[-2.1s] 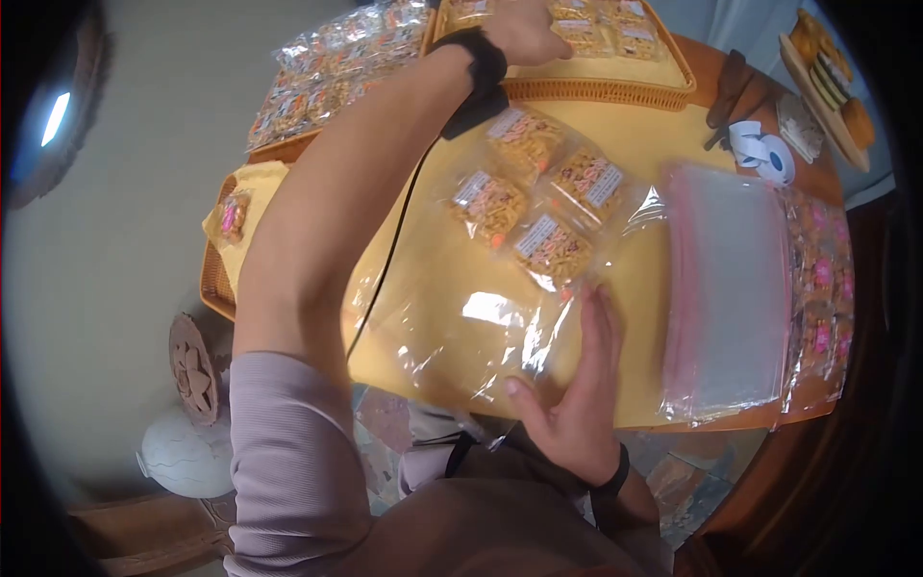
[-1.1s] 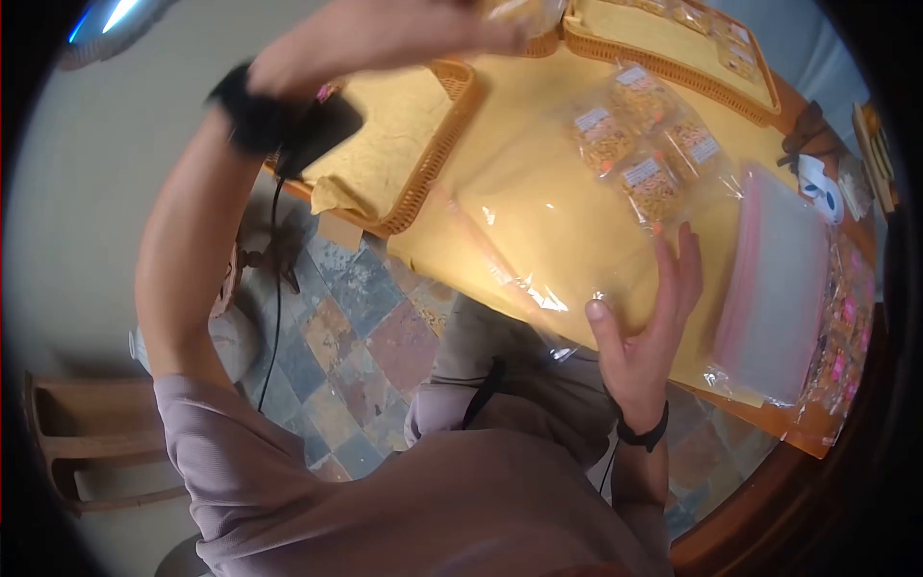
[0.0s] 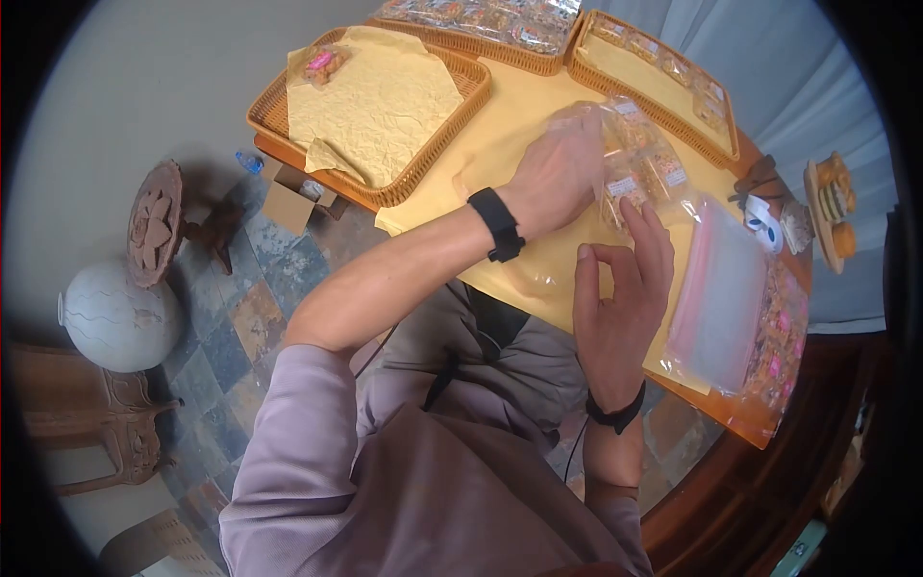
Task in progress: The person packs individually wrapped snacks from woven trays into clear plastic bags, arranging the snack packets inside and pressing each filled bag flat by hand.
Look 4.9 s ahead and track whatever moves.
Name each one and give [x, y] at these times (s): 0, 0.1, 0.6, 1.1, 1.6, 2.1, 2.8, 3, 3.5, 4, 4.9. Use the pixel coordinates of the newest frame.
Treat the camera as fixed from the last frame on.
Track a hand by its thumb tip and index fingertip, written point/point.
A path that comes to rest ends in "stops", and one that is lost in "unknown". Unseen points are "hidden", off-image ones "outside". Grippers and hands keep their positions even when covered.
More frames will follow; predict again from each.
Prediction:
wrapped yellow snack packet: [708, 111] [708, 111] [708, 111] [708, 111] [708, 111] [708, 111] [706, 118] [705, 120] [682, 57] [459, 232] [546, 192]
left hand: [601, 178]/[588, 133] [602, 180]/[590, 140] [602, 199]/[597, 143] [536, 252]/[550, 230] [586, 192]/[598, 185] [710, 111]/[696, 104] [718, 127]/[712, 119] [725, 124]/[711, 118] [693, 56]/[683, 61] [446, 221]/[456, 210] [538, 196]/[534, 184]
right hand: [588, 256]/[597, 254] [589, 256]/[598, 254] [589, 275]/[599, 274] [560, 361]/[571, 350] unknown

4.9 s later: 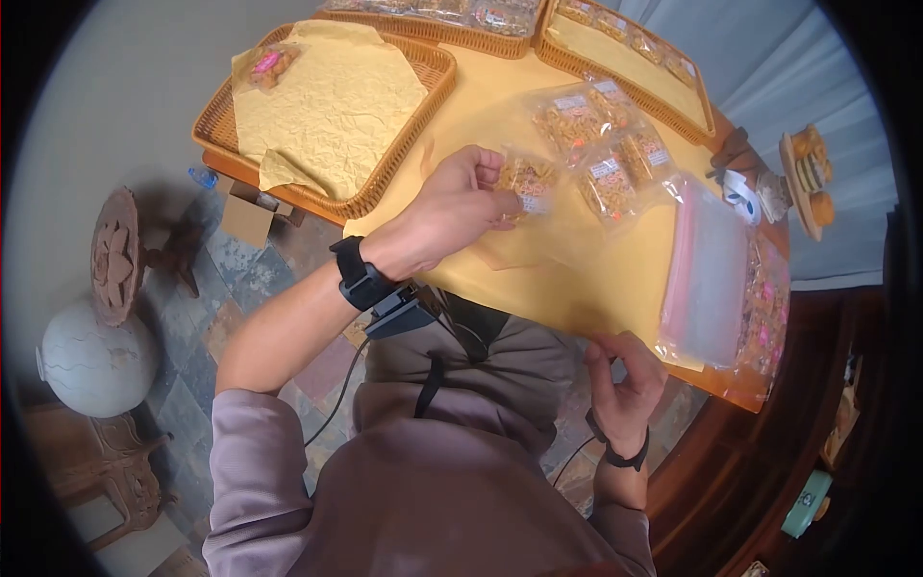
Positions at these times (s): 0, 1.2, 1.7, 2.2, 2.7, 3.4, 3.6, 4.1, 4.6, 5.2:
wrapped yellow snack packet: [526, 186] [615, 181] [623, 171] [632, 175] stops
left hand: [520, 193]/[513, 178] [593, 193]/[589, 204] [587, 180]/[572, 161] [573, 195]/[571, 179] [480, 143]/[489, 131] [577, 31]/[572, 9] [595, 17]/[587, 6] [582, 28]/[566, 9] [543, 29]/outside [494, 267]/[523, 194]
right hand: [593, 347]/[597, 336] [588, 346]/[592, 337] [586, 342]/[590, 332] [586, 337]/[590, 327] [607, 316]/[610, 309] [585, 309]/[590, 301] [585, 328]/[591, 318] [581, 335]/[589, 315] [577, 327]/[579, 316] [565, 271]/[633, 204]

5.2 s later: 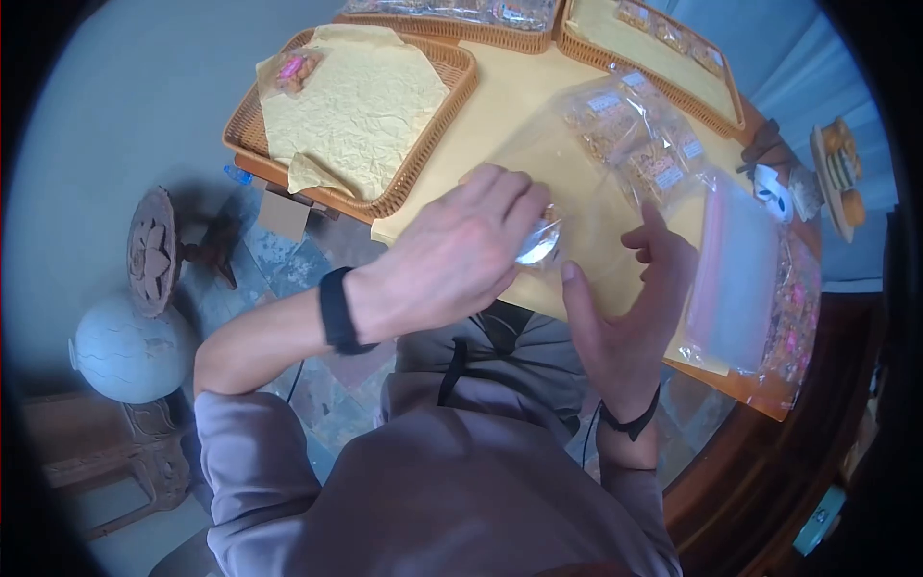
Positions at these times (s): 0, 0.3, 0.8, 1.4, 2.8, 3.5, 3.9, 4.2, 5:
clear plastic bag: [591, 188] [591, 188] [591, 183] [588, 180] [584, 177] [580, 173] [590, 160] [590, 165] [578, 174]
wrapped yellow snack packet: [538, 238] [570, 178] [558, 151] [562, 160] [563, 136] stops
wrapped yellow snack packet: [635, 16] [635, 16] [635, 16] [635, 16] [635, 16] [635, 16] [651, 18] [638, 20] [501, 128]
left hand: [512, 267]/[539, 194] [549, 212]/[555, 165] [553, 184]/[548, 142] [572, 202]/[544, 158] [365, 417]/[348, 370] [622, 30]/[615, 11] [645, 25]/[642, 7] [639, 30]/[631, 6] [489, 176]/[532, 92]
right hand: [580, 272]/[648, 204] [572, 258]/[632, 193] [600, 274]/[611, 243] [595, 278]/[605, 254] [592, 282]/[600, 259] [590, 284]/[602, 256] [602, 275]/[609, 251] [602, 294]/[604, 267] [587, 275]/[607, 255]

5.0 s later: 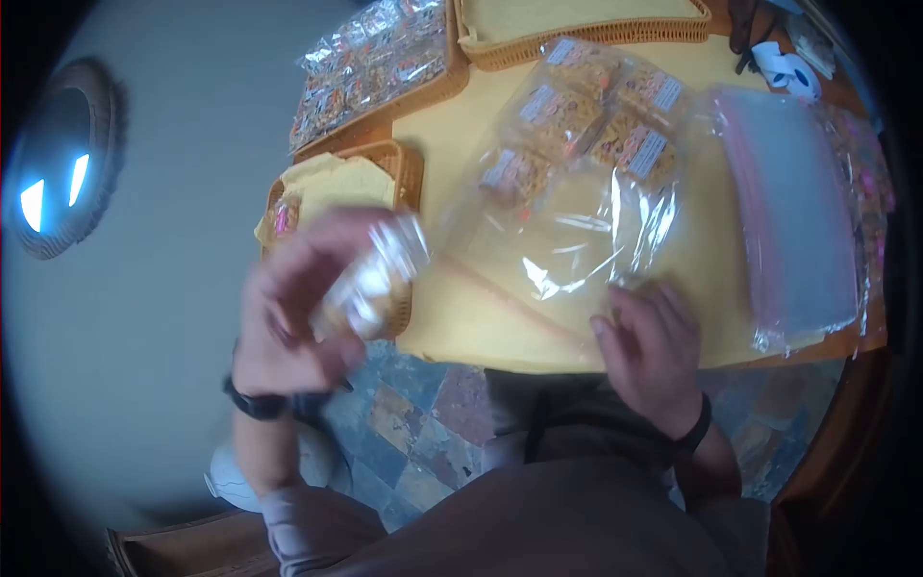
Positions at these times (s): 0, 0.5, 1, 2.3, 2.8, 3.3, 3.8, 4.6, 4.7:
clear plastic bag: [565, 195] [563, 206] [557, 203] [562, 195] [589, 183] [590, 155] [598, 144] [553, 219] [553, 219]
wrapped yellow snack packet: [372, 278] [531, 253] [514, 171] [506, 153] stops
wrapped yellow snack packet: outside outside outside outside outside outside outside [415, 289] [441, 323]
left hand: [368, 346]/[381, 219] [525, 290]/[491, 196] [510, 223]/[499, 166] [524, 280]/[513, 211] [538, 188]/[537, 167] outside outside [377, 275]/[384, 237] [410, 312]/[411, 269]
right hand: [598, 324]/[610, 294] [610, 318]/[611, 303] [604, 321]/[606, 304] [602, 324]/[604, 301] [599, 332]/[606, 301] [605, 358]/[600, 317] [596, 351]/[599, 321] [622, 408]/[632, 376] [645, 469]/[652, 452]

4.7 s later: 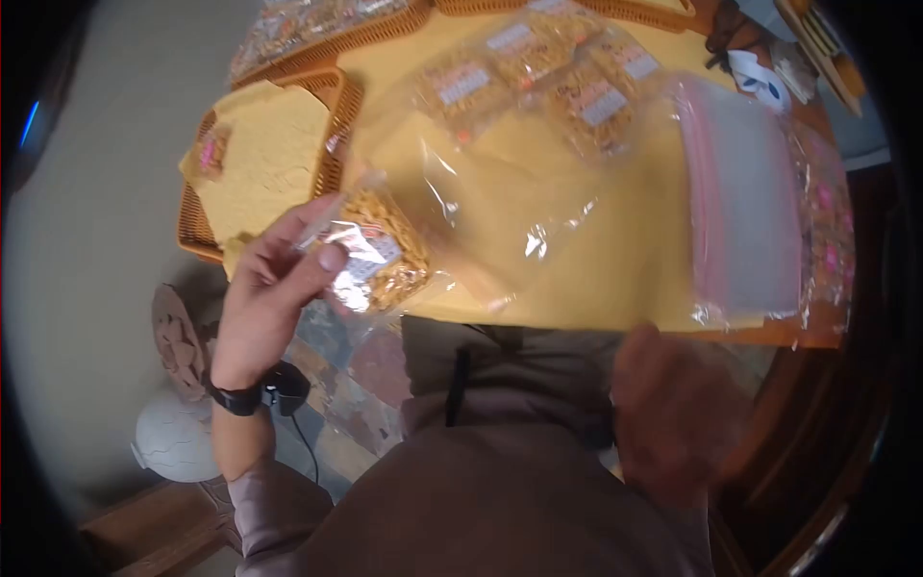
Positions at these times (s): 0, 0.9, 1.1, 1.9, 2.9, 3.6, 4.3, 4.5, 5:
wrapped yellow snack packet: [369, 252] [512, 166] [513, 166] [509, 171] [518, 169] stops
left hand: [337, 235]/[342, 193] [502, 194]/[472, 179] [493, 180]/[463, 174] [488, 223]/[465, 175] [483, 237]/[463, 180] [481, 231]/[458, 169] [478, 234]/[457, 172] [479, 239]/[464, 176] [491, 256]/[482, 203]

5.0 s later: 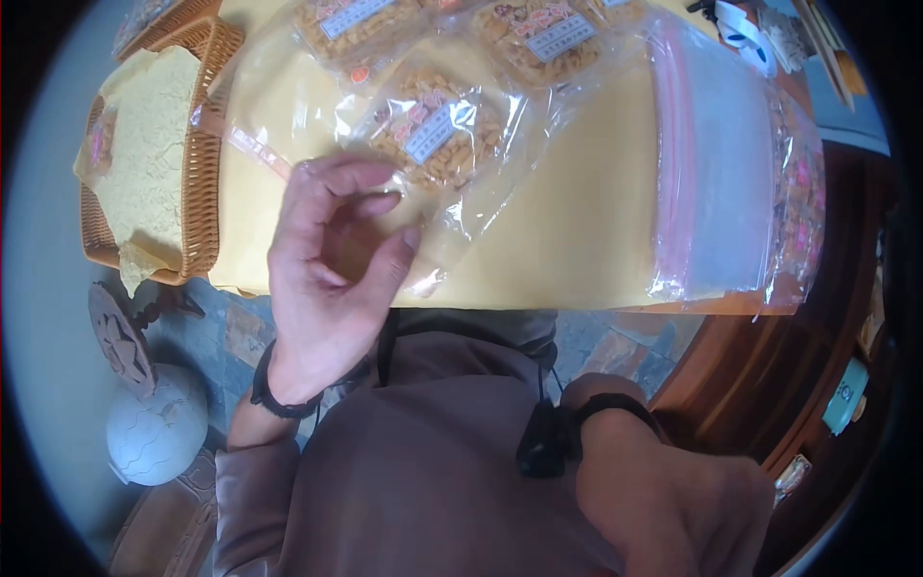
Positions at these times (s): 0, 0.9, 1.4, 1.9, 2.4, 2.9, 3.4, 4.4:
clear plastic bag: [411, 108] [405, 94] [400, 88] [404, 95] [392, 136] [392, 136] [452, 64] outside
left hand: [399, 235]/[382, 169] [426, 243]/[423, 238] [419, 245]/[415, 241] [416, 248]/[408, 243] outside [647, 528]/[560, 534] [432, 254]/[349, 331] [609, 110]/[516, 156]
right hand: outside outside/[694, 558] outside outside/[686, 570] [722, 216]/[675, 322] [686, 195]/[666, 255] [619, 219]/[688, 158] [685, 164]/[745, 112]

